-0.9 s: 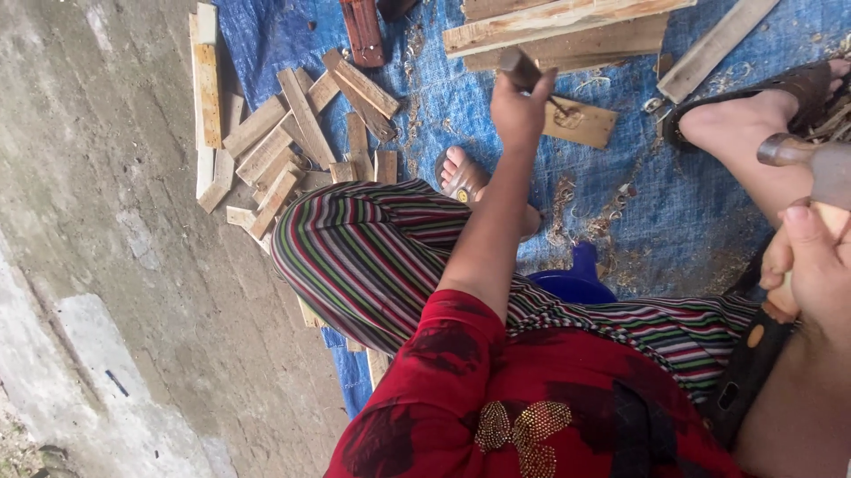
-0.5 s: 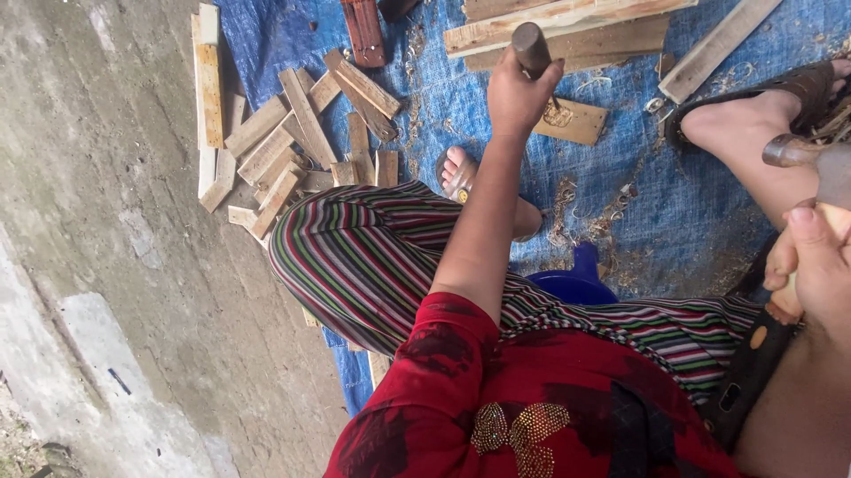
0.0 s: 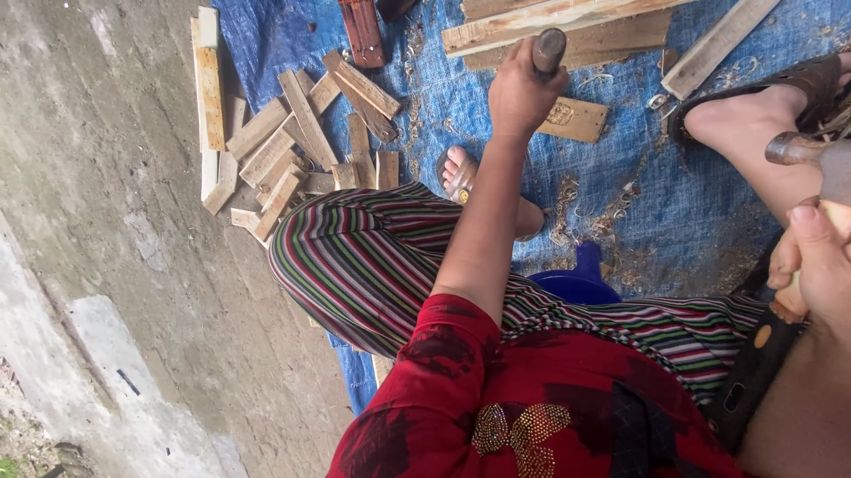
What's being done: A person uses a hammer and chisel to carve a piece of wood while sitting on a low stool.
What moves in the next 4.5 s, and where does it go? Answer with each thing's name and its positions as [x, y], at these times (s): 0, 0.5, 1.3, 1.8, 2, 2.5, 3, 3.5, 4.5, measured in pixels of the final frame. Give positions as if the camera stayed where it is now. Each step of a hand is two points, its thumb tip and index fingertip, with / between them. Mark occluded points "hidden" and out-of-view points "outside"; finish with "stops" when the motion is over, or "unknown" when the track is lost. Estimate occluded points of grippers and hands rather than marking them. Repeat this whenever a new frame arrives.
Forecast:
wooden-handled chisel: [547, 64] [556, 73] [571, 70] [567, 71] [568, 70] [565, 74] [573, 73] [575, 74] [614, 83]
hammer with black grip: [786, 305] [781, 305] [776, 293] [778, 293] [781, 293] [781, 293] [782, 293] [779, 294] [828, 263]
left hand: [560, 70]/[544, 55] [575, 82]/[560, 58] [599, 74]/[574, 50] [586, 79]/[569, 67] [587, 79]/[564, 66] [591, 75]/[564, 59] [596, 77]/[570, 62] [597, 78]/[573, 61] [623, 95]/[616, 85]
right hand: [804, 208]/[791, 262] [795, 209]/[787, 259] [774, 201]/[766, 253] [778, 203]/[771, 250] [781, 202]/[775, 252] [782, 202]/[773, 255] [784, 202]/[776, 253] [778, 204]/[774, 253] outside/[827, 223]

